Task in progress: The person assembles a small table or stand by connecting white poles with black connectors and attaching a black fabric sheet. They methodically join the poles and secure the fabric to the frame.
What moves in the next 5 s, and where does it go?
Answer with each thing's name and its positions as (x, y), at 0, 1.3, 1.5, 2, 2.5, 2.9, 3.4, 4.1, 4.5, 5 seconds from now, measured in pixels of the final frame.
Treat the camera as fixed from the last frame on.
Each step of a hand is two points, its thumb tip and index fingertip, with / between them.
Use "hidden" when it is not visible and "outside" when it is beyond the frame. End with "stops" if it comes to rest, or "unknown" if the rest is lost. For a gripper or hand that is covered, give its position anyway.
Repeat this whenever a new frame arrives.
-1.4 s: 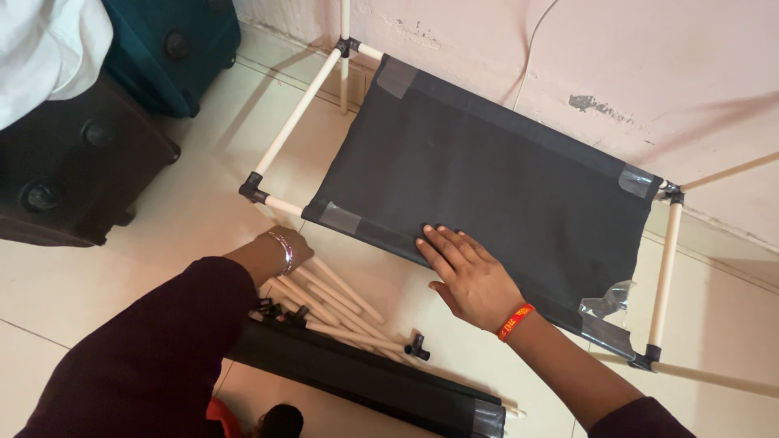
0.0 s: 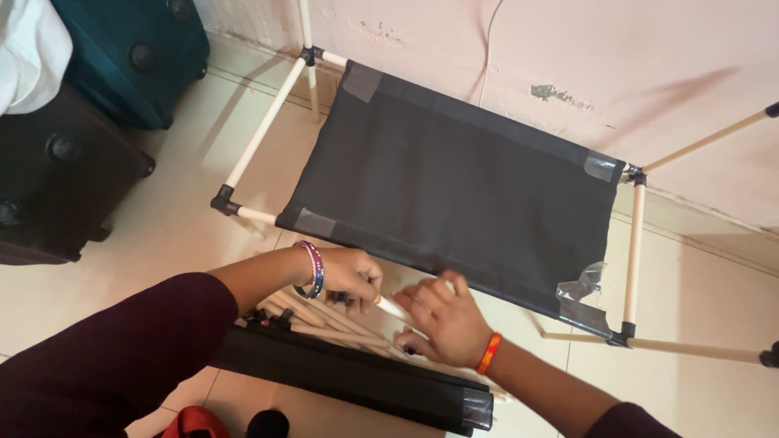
white plastic pole: (396, 310) (440, 255) (442, 255) (443, 254) (433, 244) (445, 262) (434, 200) (204, 157) (171, 160) (162, 144)
black corner connector: hidden (402, 218) (399, 220) (401, 203) (401, 197) (415, 179) (420, 134) (151, 78) (59, 60) (62, 58)
left hand: (376, 302)/(367, 304) (395, 219)/(407, 206) (396, 227)/(394, 207) (392, 214)/(393, 193) (399, 199)/(410, 184) (417, 188)/(421, 174) (434, 157)/(428, 141) (193, 113)/(187, 95) (130, 95)/(131, 93) (194, 145)/(194, 142)
right hand: (398, 336)/(397, 295) (427, 256)/(429, 255) (430, 257)/(434, 249) (433, 256)/(436, 253) (427, 246)/(429, 237) (435, 229)/(423, 241) (427, 213)/(430, 193) (405, 266)/(398, 249) stops

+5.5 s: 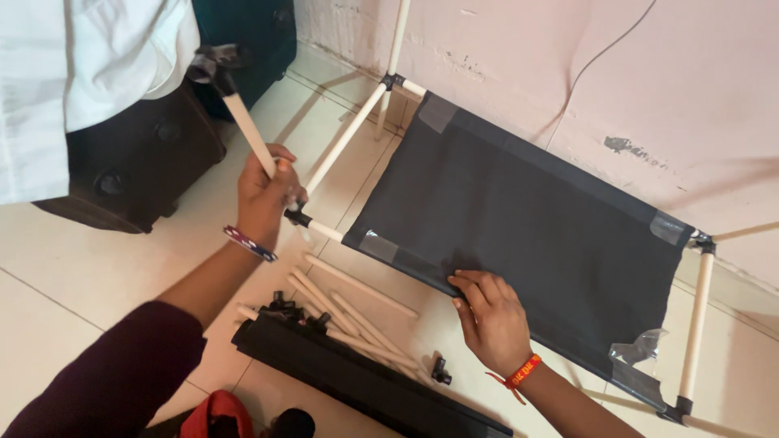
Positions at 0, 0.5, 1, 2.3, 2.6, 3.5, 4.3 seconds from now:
white plastic pole: (257, 145) (386, 306) (371, 317) hidden hidden hidden hidden
black corner connector: (215, 67) (443, 302) (418, 340) (419, 347) stops
black corner connector: (296, 214) (296, 214) (296, 214) (302, 218) (298, 219) (313, 229) (310, 225)
left hand: (287, 160)/(289, 161) (390, 317)/(384, 312) (358, 304)/(356, 294) (291, 202)/(302, 223) (284, 226)/(307, 219) (308, 217)/(315, 204) (319, 219)/(321, 218)
right hand: (457, 298)/(454, 280) (463, 298)/(462, 282) (445, 288)/(443, 269) (295, 230)/(313, 222) (301, 228)/(316, 231) (328, 184)/(318, 190) (340, 183)/(331, 185)

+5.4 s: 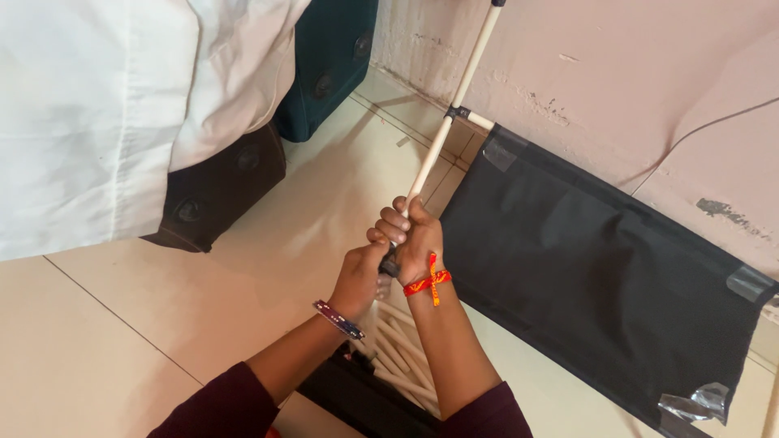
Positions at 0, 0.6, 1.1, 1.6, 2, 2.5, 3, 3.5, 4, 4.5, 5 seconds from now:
white plastic pole: (376, 304) (357, 283) (329, 320) (410, 437) (383, 351) (372, 349) (376, 350) (383, 327) (395, 296) (391, 389) (342, 346)
black corner connector: (389, 263) (384, 263) (410, 321) (542, 402) (444, 365) (427, 362) (432, 366) (457, 364) (443, 330) (646, 385) (427, 369)
left hand: (383, 242)/(384, 271) (387, 274)/(390, 253) (395, 327)/(391, 318) (412, 430)/outside (345, 308)/(345, 344) (334, 302)/(340, 341) (339, 307)/(344, 345) (343, 277)/(350, 308) (387, 321)/(371, 280) (379, 389)/(365, 397) (287, 286)/(298, 333)
right hand: (419, 197)/(406, 212) (434, 208)/(404, 212) (420, 300)/(407, 315) (538, 386)/(522, 380) (474, 348)/(445, 357) (452, 348)/(426, 357) (460, 353)/(430, 362) (477, 357)/(447, 356) (432, 332)/(431, 318) (637, 362)/(603, 359) (450, 344)/(421, 368)

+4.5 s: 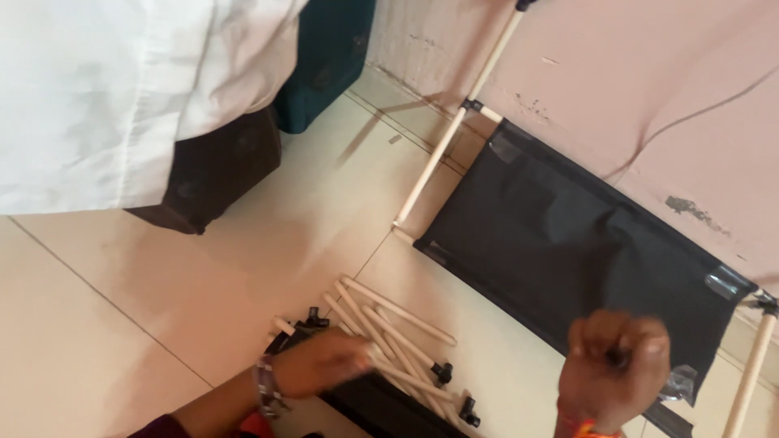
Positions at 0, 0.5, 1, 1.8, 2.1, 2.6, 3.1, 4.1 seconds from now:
white plastic pole: (380, 363) (335, 313) (325, 302) (344, 311) (364, 311) (387, 300) (374, 292) (358, 322)
black corner connector: (618, 356) (416, 345) (408, 350) (414, 375) (417, 384) (391, 377) (384, 370) (397, 325)
left hand: (369, 361)/(355, 370) (285, 253)/(294, 299) (269, 242)/(284, 286) (290, 244)/(305, 288) (327, 242)/(334, 281) (395, 270)/(399, 276) (385, 267)/(373, 241) (359, 333)/(379, 308)
right hand: (610, 334)/(580, 335) (438, 322)/(409, 344) (430, 339)/(398, 323) (430, 350)/(415, 362) (440, 359)/(421, 371) (400, 363)/(400, 355) (381, 360)/(388, 346) (413, 322)/(400, 313)

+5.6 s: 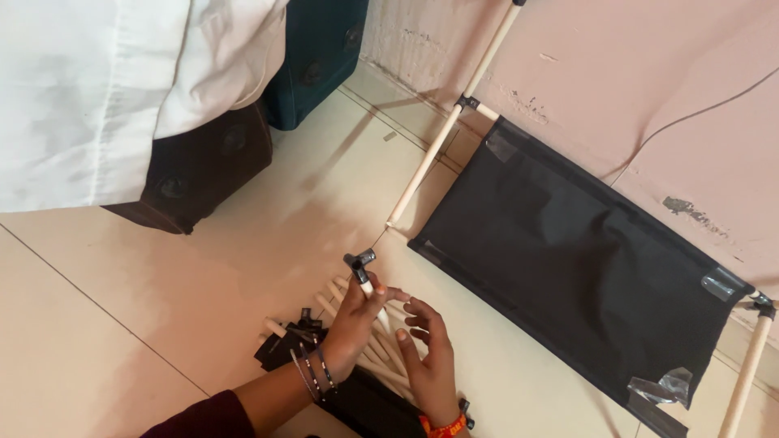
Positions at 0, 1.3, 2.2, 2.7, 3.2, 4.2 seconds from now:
white plastic pole: (379, 307) (319, 283) (410, 351) (415, 358) (396, 325) (370, 260)
black corner connector: (359, 263) (304, 256) (391, 312) (400, 324) (383, 296) (386, 238)
left hand: (384, 282)/(385, 287) (287, 243)/(310, 248) (394, 319)/(405, 303) (404, 331)/(414, 315) (384, 300)/(393, 280) (381, 248)/(376, 226)
right hand: (400, 329)/(409, 302) (475, 334)/(476, 343) (412, 357)/(418, 346) (413, 364)/(415, 349) (399, 311)/(395, 305) (398, 204)/(394, 203)

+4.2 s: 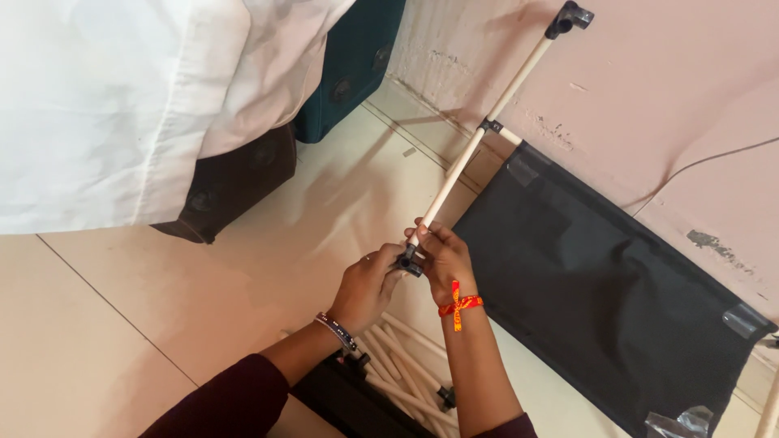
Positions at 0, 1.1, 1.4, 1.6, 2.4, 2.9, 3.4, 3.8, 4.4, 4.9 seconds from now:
black corner connector: (409, 260) (410, 257) (406, 252) (406, 254) (402, 251) (403, 253) (405, 252) (403, 248) (397, 248) (397, 248)
black fabric shelf sheet: (609, 301) (605, 297) (620, 304) (630, 314) (626, 316) (624, 312) (622, 303) (619, 299) (613, 316) (613, 316)
left hand: (403, 270)/(400, 248) (398, 267)/(417, 253) (391, 263)/(411, 247) (390, 264)/(412, 248) (389, 264)/(411, 244) (390, 263)/(414, 242) (391, 268)/(415, 242) (395, 267)/(418, 242) (384, 281)/(380, 253) (359, 339)/(372, 320)
right hand: (421, 226)/(416, 223) (424, 265)/(422, 247) (424, 282)/(427, 272) (427, 279)/(431, 272) (429, 284)/(433, 276) (424, 281)/(430, 273) (425, 272)/(430, 266) (423, 267)/(429, 261) (444, 333)/(443, 328) (416, 383)/(421, 376)

